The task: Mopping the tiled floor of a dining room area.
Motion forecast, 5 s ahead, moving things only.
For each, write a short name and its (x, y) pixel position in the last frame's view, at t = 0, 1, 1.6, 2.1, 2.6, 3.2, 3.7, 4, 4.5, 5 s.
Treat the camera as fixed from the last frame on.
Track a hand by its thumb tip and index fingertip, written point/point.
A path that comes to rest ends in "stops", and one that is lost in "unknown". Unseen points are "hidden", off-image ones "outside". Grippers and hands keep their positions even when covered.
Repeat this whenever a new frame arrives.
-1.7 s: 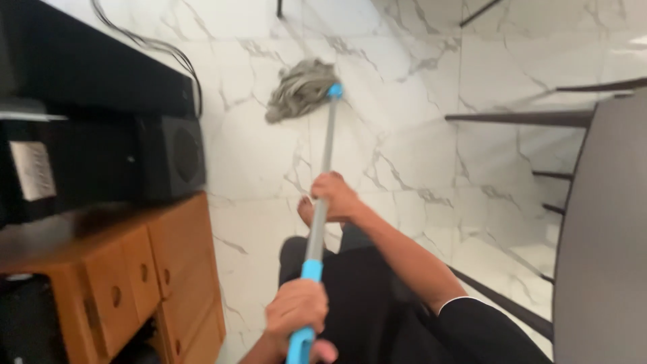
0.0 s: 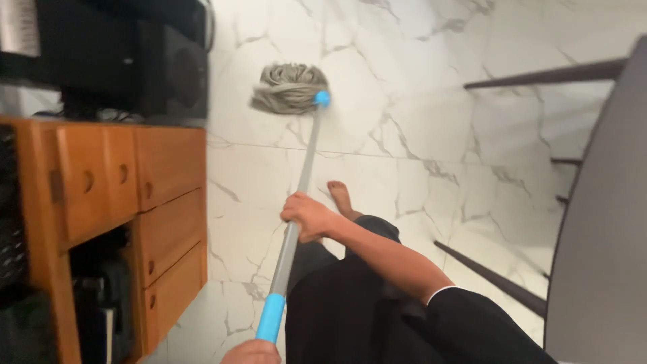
grey string mop with metal pole and blue grip: (306, 174) (443, 178) (549, 143) (438, 176) (356, 204) (528, 211) (432, 236) (343, 257) (394, 265) (517, 284)
left hand: outside (362, 260)/(348, 245) (487, 174)/(477, 171) (303, 251)/(299, 236) (200, 253)/(196, 235) (447, 228)/(438, 221) (302, 290)/(299, 278) unknown
right hand: (292, 234)/(293, 224) (390, 208)/(395, 204) (487, 169)/(504, 151) (335, 228)/(337, 223) (245, 252)/(248, 246) (453, 209)/(456, 214) (327, 264)/(331, 262) (226, 329)/(226, 321) (301, 274)/(309, 271) (455, 285)/(486, 277)

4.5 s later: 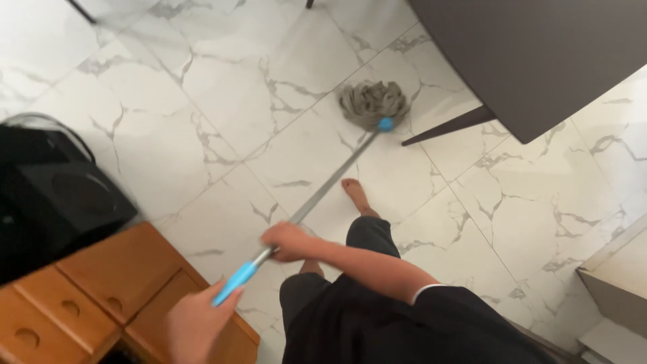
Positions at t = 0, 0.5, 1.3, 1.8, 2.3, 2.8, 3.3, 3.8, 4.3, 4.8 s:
grey string mop with metal pole and blue grip: (332, 182) (454, 110) (299, 240) (262, 298) (295, 183) (314, 165) (272, 331) (251, 293) (168, 179) (282, 315)
left hand: (238, 290)/(224, 284) (414, 153)/(400, 157) unknown
right hand: (268, 257)/(272, 248) (413, 157)/(429, 128) outside outside (305, 245)/(300, 241) (311, 221)/(307, 214) outside (307, 349)/(300, 349) (231, 229)/(213, 212) outside/(356, 363)

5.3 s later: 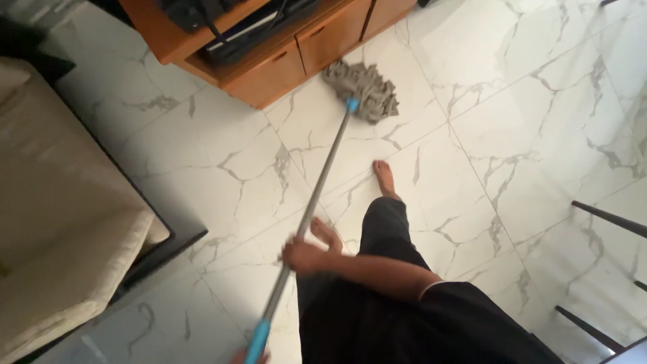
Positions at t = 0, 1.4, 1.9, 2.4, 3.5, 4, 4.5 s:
grey string mop with metal pole and blue grip: (320, 184) (362, 136) (277, 230) (368, 201) (439, 239) (285, 221) (364, 271)
right hand: (297, 271)/(288, 263) (321, 216)/(321, 209) (275, 326)/(272, 320) (327, 268)/(327, 260) (368, 269)/(372, 262) (240, 300)/(241, 293) (305, 320)/(305, 310)

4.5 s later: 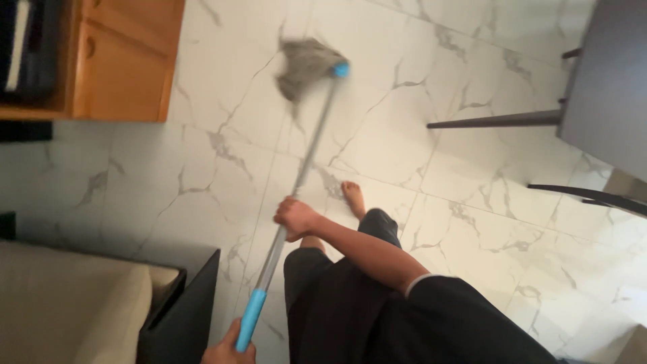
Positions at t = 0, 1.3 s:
grey string mop with metal pole and blue grip: (309, 155) (228, 237)
left hand: (247, 341)/(238, 314) outside
right hand: (289, 232)/(283, 225) (240, 319)/(236, 315)

